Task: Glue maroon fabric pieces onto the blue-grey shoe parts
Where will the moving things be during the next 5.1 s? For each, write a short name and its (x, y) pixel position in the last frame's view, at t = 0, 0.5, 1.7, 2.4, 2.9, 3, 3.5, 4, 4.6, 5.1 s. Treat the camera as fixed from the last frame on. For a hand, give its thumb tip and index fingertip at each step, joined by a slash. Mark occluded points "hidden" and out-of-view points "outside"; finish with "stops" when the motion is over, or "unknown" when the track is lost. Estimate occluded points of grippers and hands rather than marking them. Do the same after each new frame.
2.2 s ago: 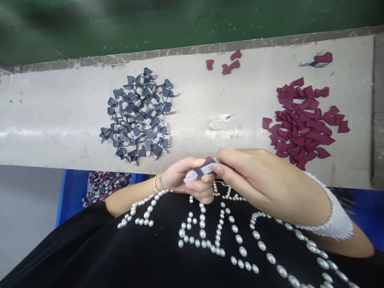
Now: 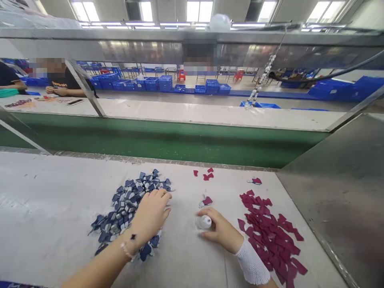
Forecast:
clear plastic glue bottle: (203, 222) (230, 223) (226, 234) (225, 235) (224, 235) (222, 238) (224, 243) (226, 247) (228, 240) (223, 239)
blue-grey shoe part: hidden (191, 226) (202, 241) (202, 239) (201, 239) (200, 238) (200, 238) (198, 237) (199, 239) (199, 242)
left hand: (164, 204)/(168, 198) (191, 233)/(192, 230) (215, 258)/(206, 238) (212, 255)/(205, 236) (209, 254)/(204, 236) (208, 254)/(204, 236) (204, 254)/(201, 236) (202, 250)/(199, 233) (204, 251)/(199, 236) (206, 257)/(201, 240)
right hand: (203, 236)/(199, 216) (226, 233)/(222, 213) (215, 242)/(222, 237) (214, 241)/(222, 240) (212, 241)/(219, 239) (211, 242)/(218, 241) (211, 249)/(219, 248) (214, 254)/(223, 251) (215, 242)/(222, 244) (210, 242)/(218, 243)

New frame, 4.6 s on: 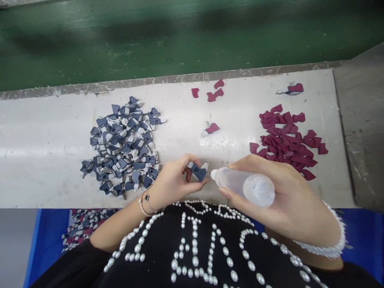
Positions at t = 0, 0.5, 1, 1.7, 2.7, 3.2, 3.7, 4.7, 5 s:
clear plastic glue bottle: (245, 185) (237, 185) (284, 175) (215, 150) stops
blue-grey shoe part: (199, 171) (199, 174) (193, 176) (193, 170) (200, 173) (196, 169) (197, 170) (197, 172) (205, 176)
maroon fabric piece: hidden hidden hidden hidden (231, 182) (234, 117) (210, 103) stops
maroon fabric piece: hidden hidden hidden hidden hidden hidden hidden (255, 147) (241, 183)
left hand: (205, 181)/(199, 168) (208, 186)/(202, 171) (206, 194)/(193, 173) (201, 180)/(191, 169) (207, 181)/(201, 162) (202, 174)/(196, 157) (203, 176)/(200, 160) (204, 177)/(197, 160) (210, 187)/(201, 174)
right hand: (222, 187)/(233, 188) (213, 189)/(227, 187) (266, 183)/(274, 162) (235, 149)/(238, 138) (234, 178)/(233, 179) (231, 116)/(237, 118) (278, 105)/(282, 102) (255, 150)/(252, 149) (241, 183)/(231, 174)

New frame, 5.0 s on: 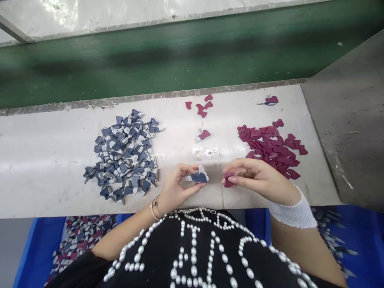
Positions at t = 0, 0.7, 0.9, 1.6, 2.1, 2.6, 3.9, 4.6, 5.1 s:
blue-grey shoe part: (198, 176) (200, 176) (200, 175) (199, 177) (199, 180) (201, 187) (204, 190) (205, 191) (201, 185)
maroon fabric piece: (229, 178) (204, 179) (202, 178) (202, 179) (201, 182) (204, 190) (205, 194) (206, 196) (202, 190)
left hand: (203, 186)/(194, 174) (205, 183)/(199, 175) (205, 183)/(199, 175) (206, 188)/(199, 176) (204, 193)/(198, 181) (208, 201)/(202, 189) (208, 207)/(204, 192) (210, 211)/(203, 194) (206, 203)/(199, 187)
right hand: (228, 178)/(220, 172) (209, 179)/(211, 181) (208, 176)/(211, 180) (208, 175)/(212, 181) (206, 186)/(203, 175) (206, 183)/(204, 184) (210, 186)/(208, 190) (211, 188)/(208, 191) (211, 191)/(201, 176)

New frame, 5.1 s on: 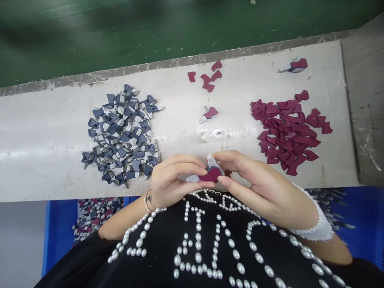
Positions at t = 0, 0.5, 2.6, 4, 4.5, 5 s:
blue-grey shoe part: (209, 170) (210, 167) (206, 165) hidden (188, 111) (188, 111)
maroon fabric piece: (211, 175) (207, 172) (205, 168) hidden (190, 109) (190, 109)
left hand: (215, 189)/(207, 173) (209, 177)/(209, 163) (208, 177)/(195, 176) unknown
right hand: (221, 177)/(209, 160) (219, 178)/(203, 164) (219, 187)/(206, 170) unknown

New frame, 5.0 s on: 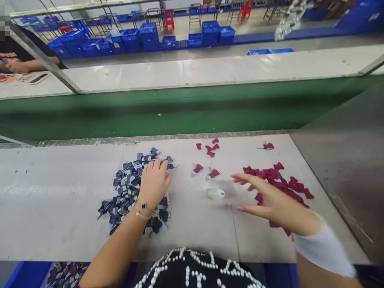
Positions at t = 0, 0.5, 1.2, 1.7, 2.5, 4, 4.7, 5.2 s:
clear plastic glue bottle: (215, 192) (236, 193) (246, 209) (242, 214) (241, 217) (243, 215) (239, 218) (246, 226)
blue-grey shoe part: hidden (190, 179) (210, 209) (211, 211) (211, 210) (209, 210) stops
left hand: (168, 173)/(168, 164) (190, 176)/(188, 174) (221, 223)/(212, 207) (222, 224)/(215, 208) (220, 222)/(214, 207) (214, 221)/(210, 205) (216, 225)/(211, 207) (212, 220)/(208, 204)

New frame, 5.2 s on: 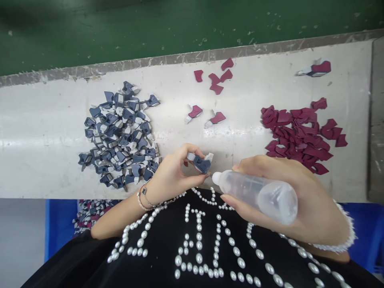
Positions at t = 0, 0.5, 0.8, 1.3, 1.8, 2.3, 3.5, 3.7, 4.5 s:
clear plastic glue bottle: (257, 194) (243, 160) (238, 147) (216, 145) stops
blue-grey shoe part: (201, 163) (198, 164) (195, 164) (199, 167) (202, 170) (209, 166) (210, 172) (211, 174) (210, 175)
maroon fabric piece: hidden hidden hidden hidden (268, 117) (230, 173) (213, 174) (215, 177) (213, 179)
left hand: (206, 175)/(203, 159) (210, 181)/(199, 159) (207, 176)/(195, 162) (204, 175)/(198, 166) (208, 178)/(200, 169) (215, 174)/(208, 166) (217, 183)/(211, 174) (219, 186)/(212, 177) (216, 189)/(211, 179)

